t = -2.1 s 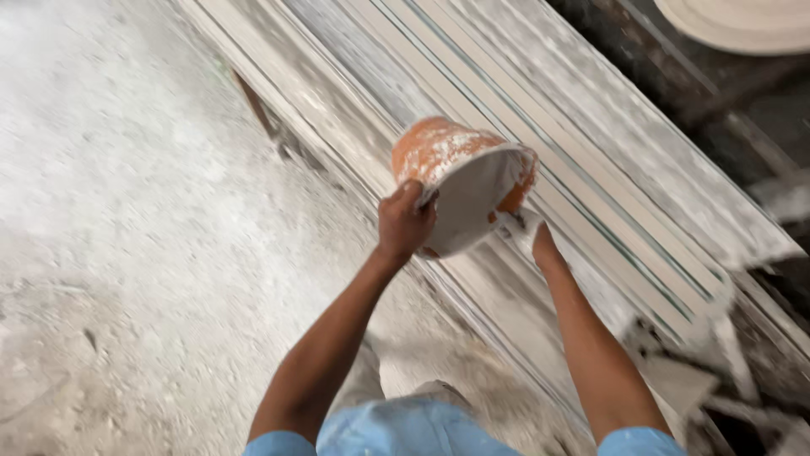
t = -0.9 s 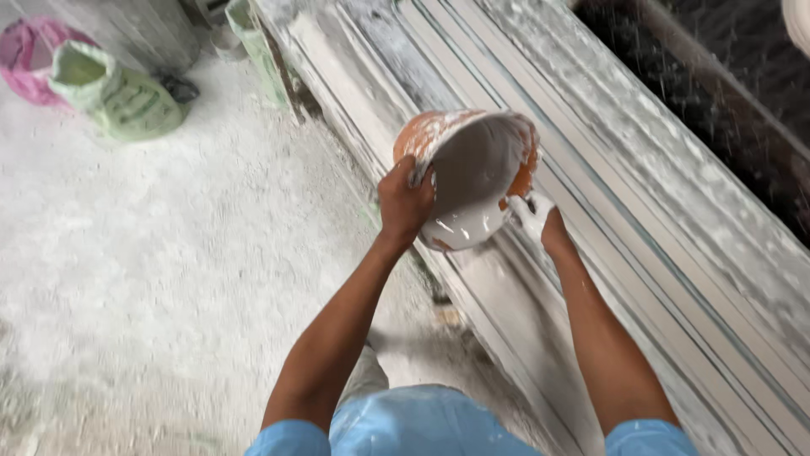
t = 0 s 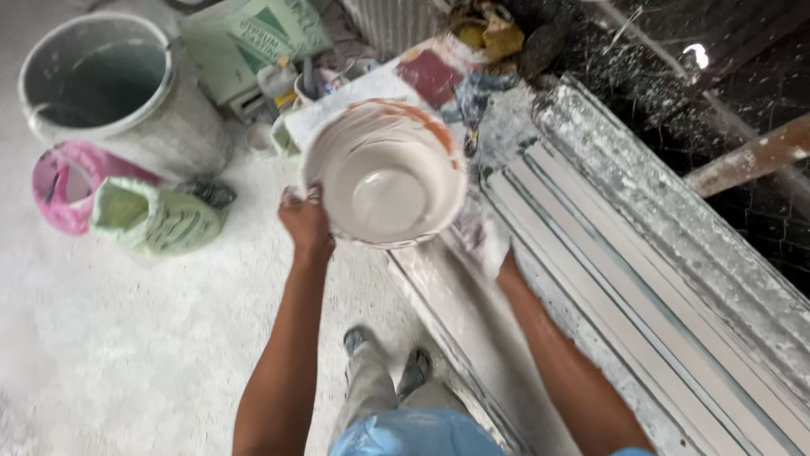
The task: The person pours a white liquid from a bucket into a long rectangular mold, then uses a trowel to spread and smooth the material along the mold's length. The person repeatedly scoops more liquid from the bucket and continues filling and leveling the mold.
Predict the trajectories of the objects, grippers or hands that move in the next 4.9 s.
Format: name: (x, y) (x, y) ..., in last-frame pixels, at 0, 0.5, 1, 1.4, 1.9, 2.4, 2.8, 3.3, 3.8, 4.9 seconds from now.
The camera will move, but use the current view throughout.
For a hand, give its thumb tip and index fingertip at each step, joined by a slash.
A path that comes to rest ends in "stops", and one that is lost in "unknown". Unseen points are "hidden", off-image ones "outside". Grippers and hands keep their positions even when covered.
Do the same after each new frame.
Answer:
orange plaster-coated bucket: (385, 174) (320, 72) (322, 81) stops
flat blue metal scraper blade: hidden (453, 77) (453, 77) (453, 77) (459, 78) (455, 50) (395, 129) (339, 219) (315, 177) (339, 142)
left hand: (318, 181)/(314, 185) (271, 85)/(267, 86) (334, 160)/(341, 169) (456, 137)/(450, 125) (455, 128)/(457, 125) (471, 104)/(473, 94) (378, 163)/(379, 149) (336, 272)/(332, 271) (342, 242)/(337, 232) (354, 212)/(349, 199)
right hand: (483, 215)/(470, 226) (461, 214)/(451, 224) (459, 230)/(461, 231) (472, 251)/(475, 263) (479, 252)/(480, 262) (487, 236)/(487, 252) (485, 234)/(492, 239) (444, 269)/(448, 247) (403, 233)/(405, 211) (396, 209)/(404, 195)

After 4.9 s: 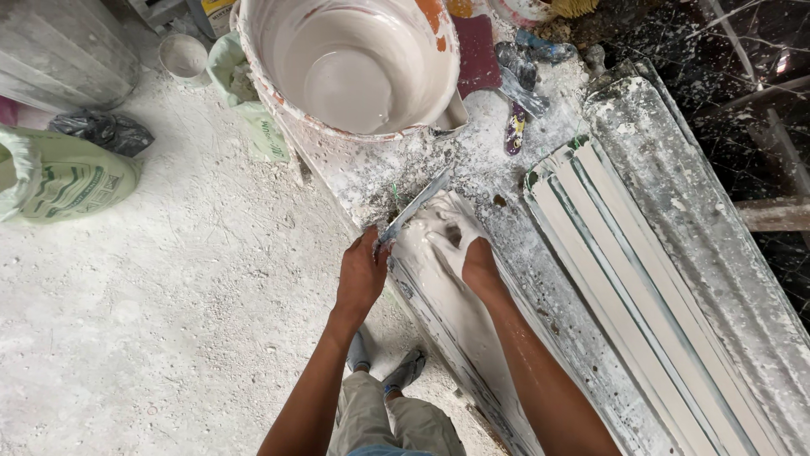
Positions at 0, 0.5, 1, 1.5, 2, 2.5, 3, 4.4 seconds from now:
flat blue metal scraper blade: (413, 208) (419, 208) (424, 213) (430, 215) (438, 231) (483, 303) (580, 446) outside
left hand: (387, 247)/(379, 228) (388, 248)/(384, 227) (392, 253)/(390, 234) (399, 258)/(391, 239) (409, 278)/(403, 260) (450, 339)/(451, 321) (529, 447)/(531, 429) outside
right hand: (435, 238)/(442, 218) (447, 208)/(452, 201) (435, 222)/(456, 174) (426, 232)/(464, 172) (427, 250)/(473, 186) (467, 315)/(521, 255) (546, 429)/(597, 371) outside

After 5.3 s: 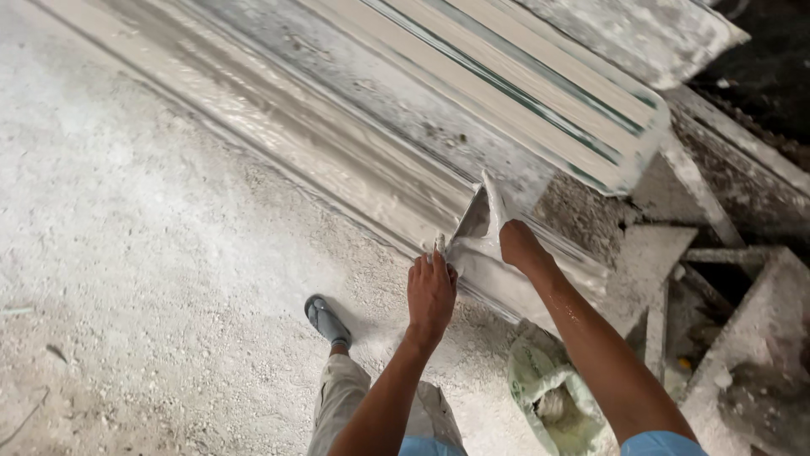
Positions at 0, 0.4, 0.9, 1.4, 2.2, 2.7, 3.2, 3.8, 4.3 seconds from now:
flat blue metal scraper blade: (463, 219) (481, 286) (512, 336) (547, 361) (643, 404) (355, 233) (137, 175) outside outside
left hand: (451, 268)/(436, 251) (464, 325)/(454, 307) (487, 369)/(488, 352) (516, 392)/(521, 379) (580, 411)/(593, 403) (377, 282)/(365, 257) (201, 219)/(187, 201) outside outside
right hand: (464, 243)/(493, 171) (481, 310)/(515, 251) (505, 343)/(532, 312) (512, 390)/(528, 389) (702, 330)/(691, 334) (558, 249)/(569, 264) (422, 149)/(424, 161) (197, 43)/(187, 54) outside

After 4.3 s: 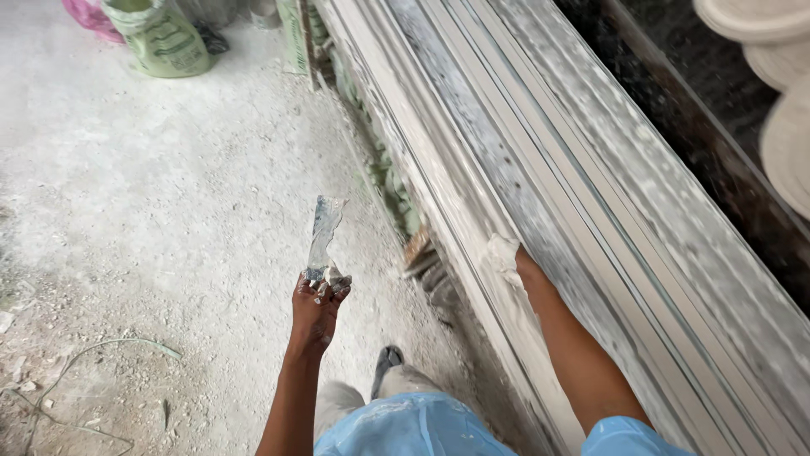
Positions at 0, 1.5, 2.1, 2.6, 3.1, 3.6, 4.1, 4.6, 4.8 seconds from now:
flat blue metal scraper blade: (323, 238) outside outside outside outside outside hidden hidden hidden
left hand: (329, 278)/(324, 265) outside outside outside outside outside outside outside outside
right hand: (499, 230)/(497, 239) outside outside outside outside outside outside outside outside

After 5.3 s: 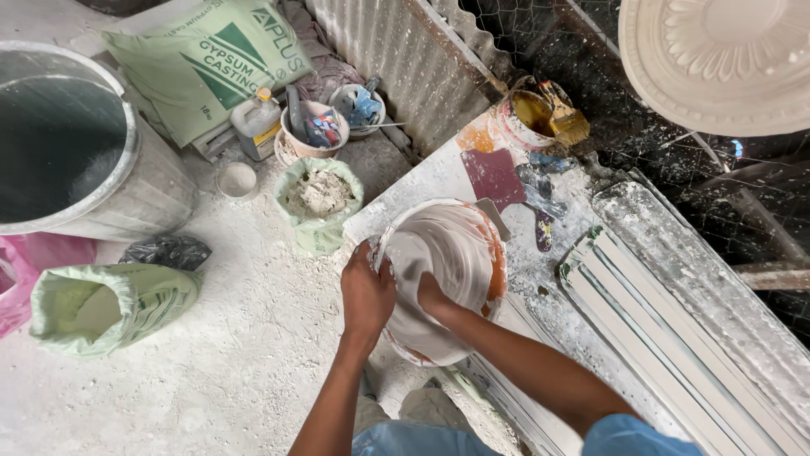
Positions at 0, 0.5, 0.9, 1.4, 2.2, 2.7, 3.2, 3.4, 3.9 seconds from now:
orange plaster-coated bucket: (439, 281) (441, 282) (443, 281) (440, 283) (449, 286) (448, 281) (440, 271) (435, 264) (462, 261)
left hand: (383, 261)/(375, 244) (385, 263)/(376, 243) (390, 262)/(379, 242) (387, 266)/(382, 245) (397, 264)/(384, 244) (400, 262)/(387, 244) (395, 256)/(372, 238) (390, 251)/(371, 245) (443, 278)/(436, 272)
right hand: (402, 278)/(407, 279) (398, 269)/(401, 263) (407, 259)/(409, 251) (411, 253)/(412, 248) (424, 316)/(424, 310) (408, 254)/(410, 250) (492, 263)/(492, 256) (504, 283)/(505, 278) (515, 287)/(514, 288)

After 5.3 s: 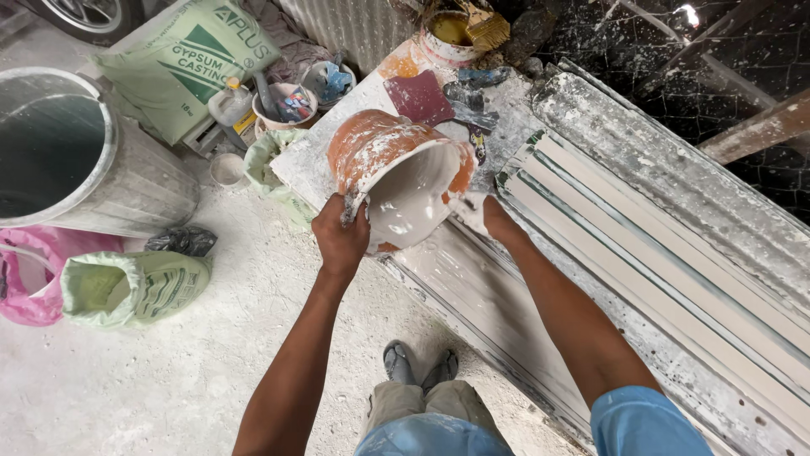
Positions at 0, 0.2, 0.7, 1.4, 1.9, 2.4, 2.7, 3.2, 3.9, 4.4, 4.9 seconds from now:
orange plaster-coated bucket: (400, 180) (407, 178) (449, 200) (680, 415) outside outside outside outside outside outside outside
left hand: (363, 203)/(354, 204) (368, 203)/(357, 203) (423, 248)/(413, 245) outside outside outside outside outside outside outside outside
right hand: (451, 205)/(465, 214) (454, 206)/(459, 214) (486, 234)/(487, 234) (692, 406)/(674, 395) outside outside outside outside outside outside outside

